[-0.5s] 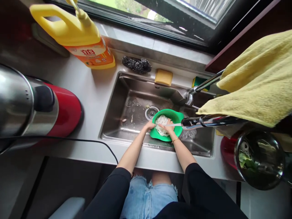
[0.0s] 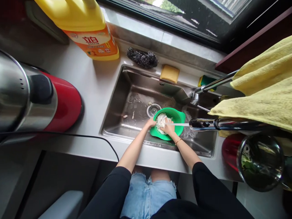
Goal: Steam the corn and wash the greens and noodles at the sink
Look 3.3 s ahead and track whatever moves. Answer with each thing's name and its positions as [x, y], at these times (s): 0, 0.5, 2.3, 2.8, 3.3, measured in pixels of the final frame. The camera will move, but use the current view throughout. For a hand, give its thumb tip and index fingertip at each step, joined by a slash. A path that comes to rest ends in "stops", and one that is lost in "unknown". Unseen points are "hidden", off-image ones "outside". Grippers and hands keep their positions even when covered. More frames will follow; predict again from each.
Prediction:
right hand: [161, 128]/[166, 118] [166, 121]/[166, 114] [163, 126]/[161, 120] [167, 128]/[166, 120] [158, 120]/[169, 114]

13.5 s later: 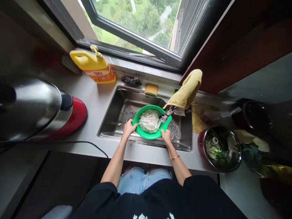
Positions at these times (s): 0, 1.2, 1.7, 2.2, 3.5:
green plastic colander with white noodles: [151, 122] [166, 138] [201, 147] [232, 153] [259, 151]
left hand: [136, 124]/[134, 122] [148, 131]/[148, 128] [177, 142]/[175, 134] [212, 142]/[211, 138] [205, 156]/[203, 152]
right hand: [163, 130]/[164, 133] [176, 151]/[175, 153] [216, 164]/[214, 167] [243, 169]/[240, 174] [274, 176]/[275, 175]

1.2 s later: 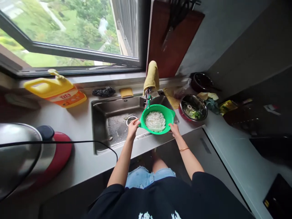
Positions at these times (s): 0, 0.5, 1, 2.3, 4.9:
green plastic colander with white noodles: [156, 120] [179, 109] [199, 106] [209, 96] [153, 114]
left hand: [141, 122]/[140, 120] [163, 112]/[160, 109] [186, 106]/[184, 104] [187, 118]/[185, 117] unknown
right hand: [167, 124]/[168, 126] [192, 114]/[192, 118] [209, 112]/[209, 116] [220, 105]/[221, 104] [163, 116]/[165, 119]

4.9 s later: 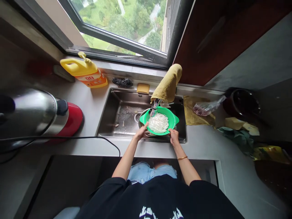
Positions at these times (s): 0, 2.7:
green plastic colander with white noodles: [159, 122] [124, 119]
right hand: [169, 128]/[170, 132] [146, 125]/[148, 117]

